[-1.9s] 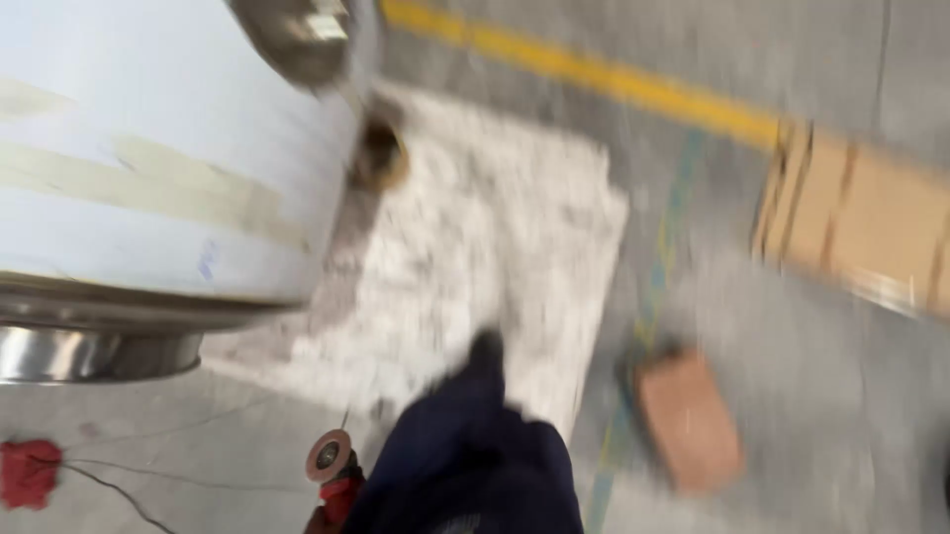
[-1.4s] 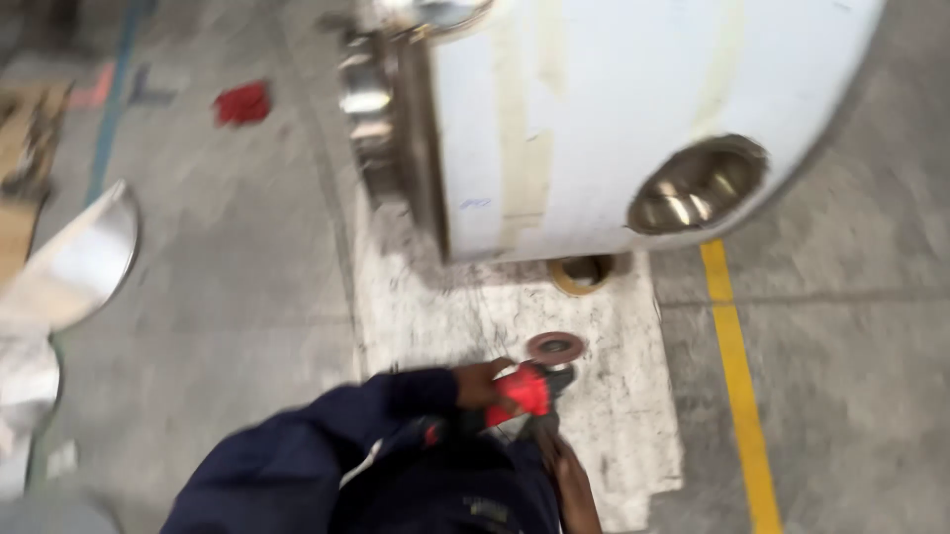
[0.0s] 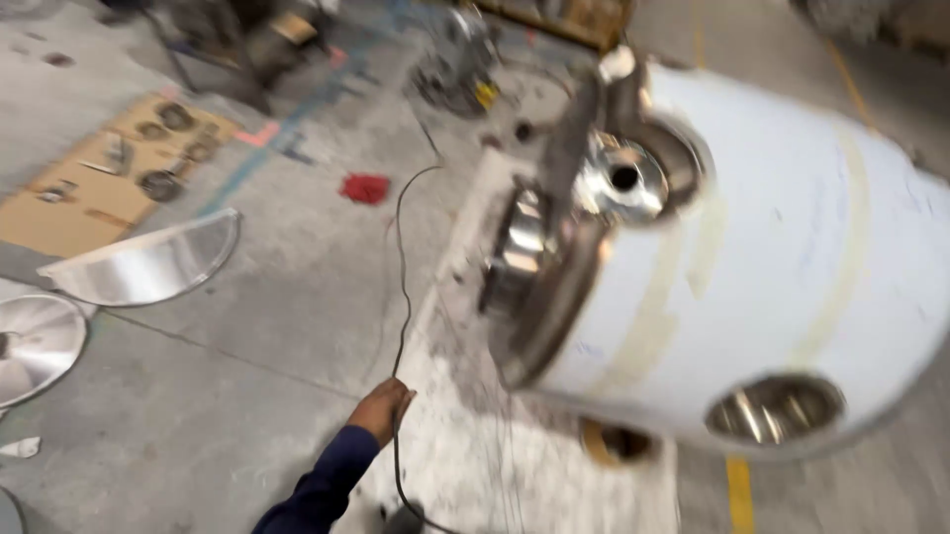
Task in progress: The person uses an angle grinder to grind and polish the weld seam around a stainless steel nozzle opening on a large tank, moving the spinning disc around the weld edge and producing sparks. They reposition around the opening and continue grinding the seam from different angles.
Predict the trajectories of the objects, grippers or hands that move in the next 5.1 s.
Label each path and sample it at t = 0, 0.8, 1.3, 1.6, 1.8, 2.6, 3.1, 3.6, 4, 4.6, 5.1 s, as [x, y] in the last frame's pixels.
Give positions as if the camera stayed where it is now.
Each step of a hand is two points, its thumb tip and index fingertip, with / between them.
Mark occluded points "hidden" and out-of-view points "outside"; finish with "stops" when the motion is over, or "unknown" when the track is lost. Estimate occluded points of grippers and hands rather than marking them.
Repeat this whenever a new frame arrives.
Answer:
red and black corded angle grinder: hidden outside outside outside outside outside outside outside outside [795, 505] [792, 487]
left hand: [404, 395]/[399, 395] outside outside unknown
right hand: outside/[750, 517] outside outside outside outside outside outside outside outside [797, 511]/[789, 491] [793, 488]/[784, 469]

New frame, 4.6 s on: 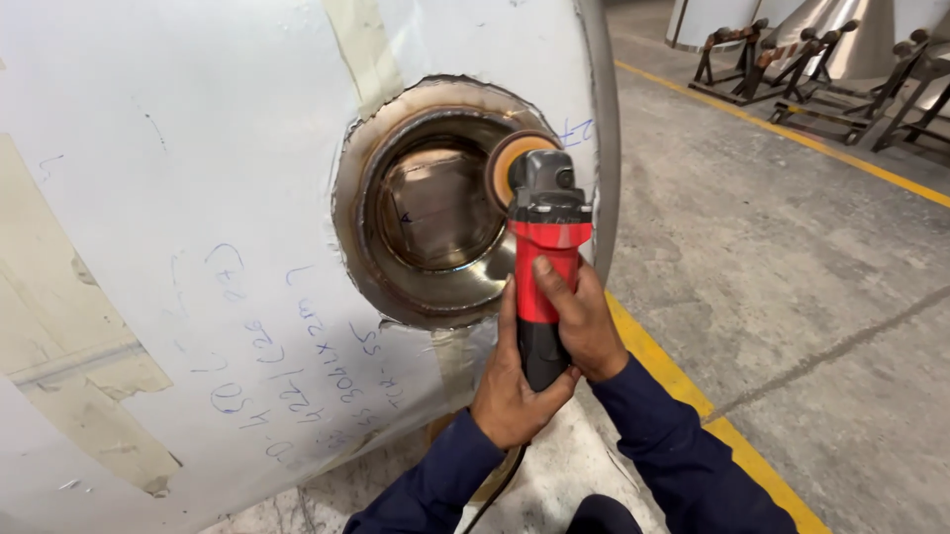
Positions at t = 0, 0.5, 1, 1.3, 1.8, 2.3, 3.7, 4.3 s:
red and black corded angle grinder: [545, 264] [513, 240] [470, 234] [479, 228] [534, 234] [513, 226] [508, 219] [482, 218]
left hand: [570, 373]/[500, 276] [557, 345]/[474, 259] [544, 329]/[439, 261] [547, 325]/[446, 257] [580, 340]/[494, 258] [570, 329]/[481, 255] [568, 319]/[473, 248] [560, 312]/[454, 253]
right hand: [543, 264]/[527, 256] [502, 231]/[489, 229] [453, 230]/[445, 221] [465, 227]/[453, 215] [522, 222]/[506, 221] [515, 209]/[493, 223] [504, 204]/[486, 208] [473, 206]/[459, 213]

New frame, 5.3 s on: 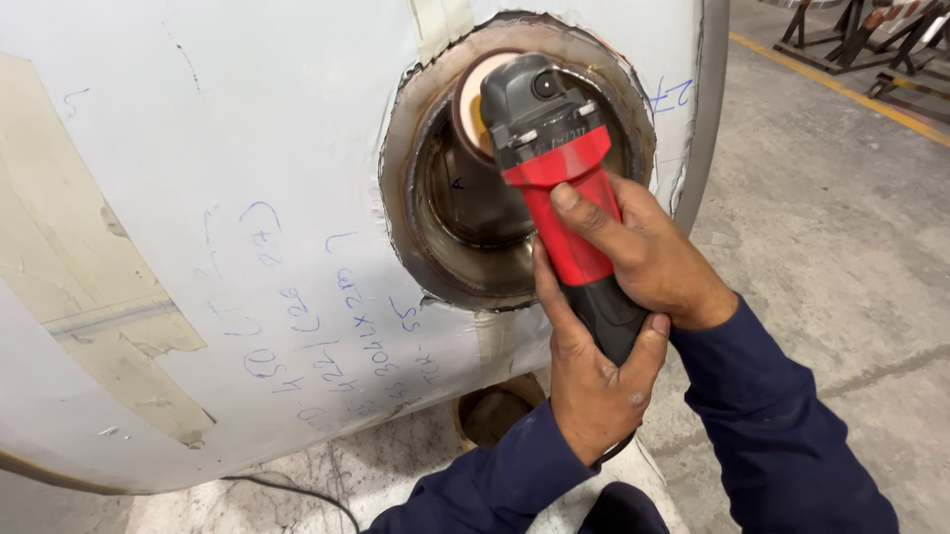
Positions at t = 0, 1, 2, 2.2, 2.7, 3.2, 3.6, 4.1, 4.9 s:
red and black corded angle grinder: [567, 200] [607, 194] [549, 197] [523, 218] [579, 196] [642, 207] [647, 199] [613, 186] [597, 189]
left hand: [659, 319]/[535, 237] [676, 321]/[561, 232] [641, 310]/[520, 235] [629, 316]/[506, 252] [652, 316]/[535, 234] [664, 346]/[569, 231] [686, 345]/[678, 323] [688, 331]/[679, 298] [695, 324]/[682, 300]
right hand: [570, 186]/[539, 186] [614, 184]/[576, 192] [548, 192]/[522, 189] [516, 219]/[502, 202] [580, 187]/[552, 179] [605, 205]/[655, 156] [606, 203]/[685, 107] [571, 209]/[637, 92] [558, 215]/[621, 86]

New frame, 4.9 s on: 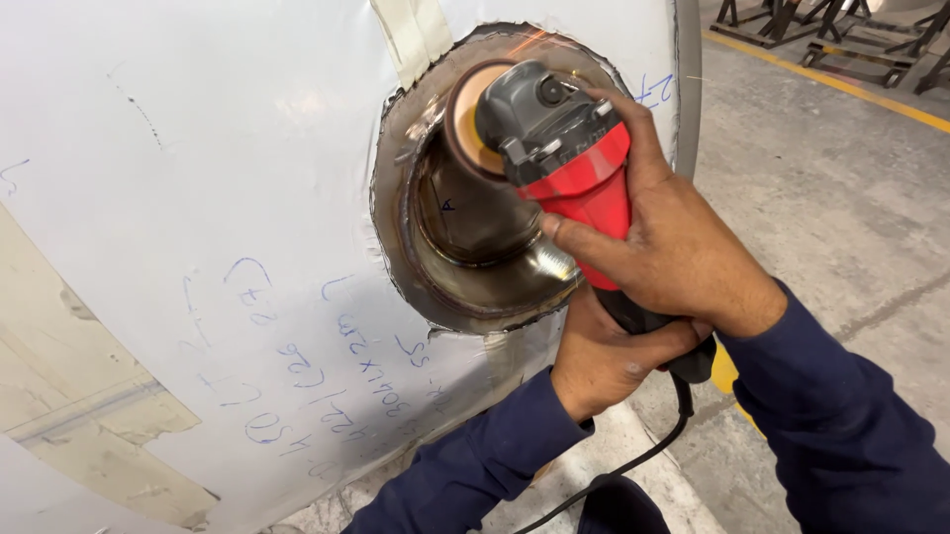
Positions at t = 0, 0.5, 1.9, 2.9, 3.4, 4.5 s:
red and black corded angle grinder: [585, 197] [592, 192] [642, 195] [560, 199] [624, 190] [601, 180]
left hand: [704, 326]/[686, 302] [704, 320]/[688, 288] [734, 333]/[718, 321] [686, 324]/[668, 283] [716, 328]/[701, 305] [707, 319]/[692, 283]
right hand: [549, 231]/[598, 88] [556, 222]/[607, 86] [606, 219]/[672, 98] [525, 244]/[568, 93] [588, 217]/[653, 92] [563, 211]/[618, 76]

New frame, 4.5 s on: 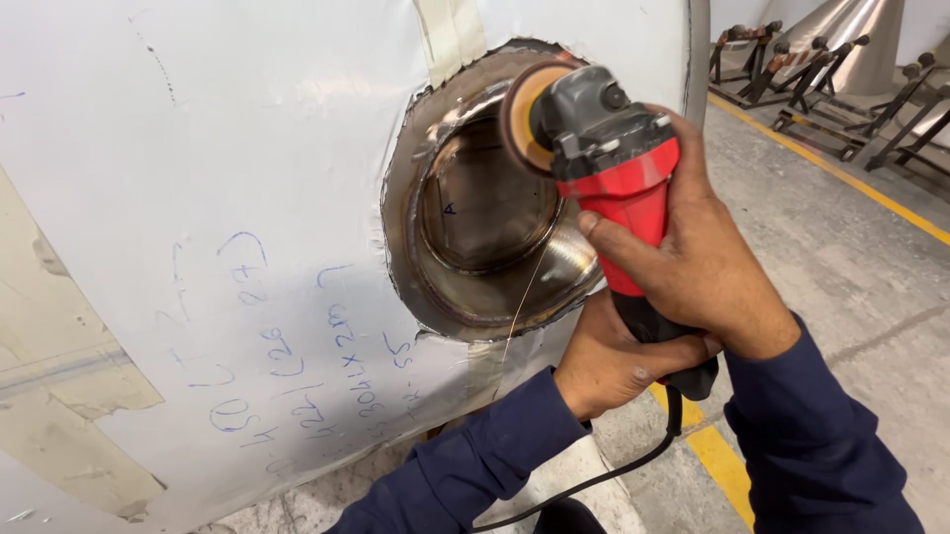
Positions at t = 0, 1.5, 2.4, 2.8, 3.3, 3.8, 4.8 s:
red and black corded angle grinder: [623, 202] [600, 200] [650, 208] [604, 204] [617, 201] [613, 204] [660, 211]
left hand: [712, 346]/[699, 311] [714, 346]/[706, 321] [737, 359]/[726, 335] [709, 345]/[700, 323] [709, 356]/[705, 317] [704, 361]/[694, 335] [743, 361]/[731, 351]
right hand: [585, 227]/[652, 104] [560, 242]/[629, 100] [613, 233]/[684, 121] [565, 235]/[629, 103] [579, 235]/[651, 105] [580, 237]/[653, 112] [622, 234]/[700, 125]

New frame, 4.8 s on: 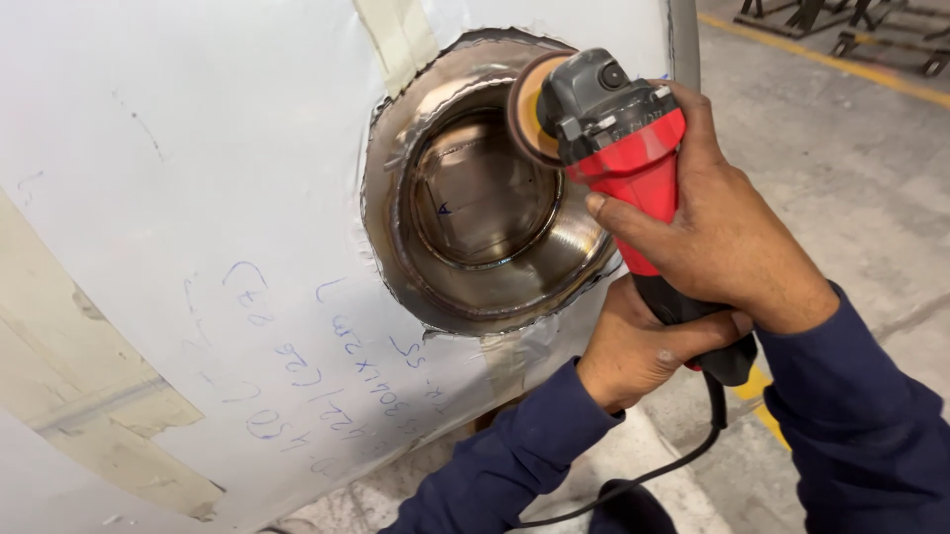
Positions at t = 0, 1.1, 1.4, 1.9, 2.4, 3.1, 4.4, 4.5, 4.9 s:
red and black corded angle grinder: [634, 181] [586, 178] [616, 176] [552, 204] [573, 195] [616, 186] [563, 182] [572, 182] [551, 194]
left hand: [743, 327]/[730, 317] [725, 315]/[721, 291] [731, 321]/[724, 305] [698, 331]/[692, 288] [712, 333]/[706, 292] [730, 327]/[724, 310] [698, 320]/[692, 278] [700, 320]/[689, 275] [689, 321]/[673, 272]
right hand: [596, 210]/[661, 85] [553, 214]/[601, 73] [578, 212]/[640, 78] [528, 250]/[572, 89] [550, 240]/[602, 82] [579, 218]/[643, 86] [528, 219]/[561, 76] [532, 219]/[566, 81] [514, 234]/[543, 80]

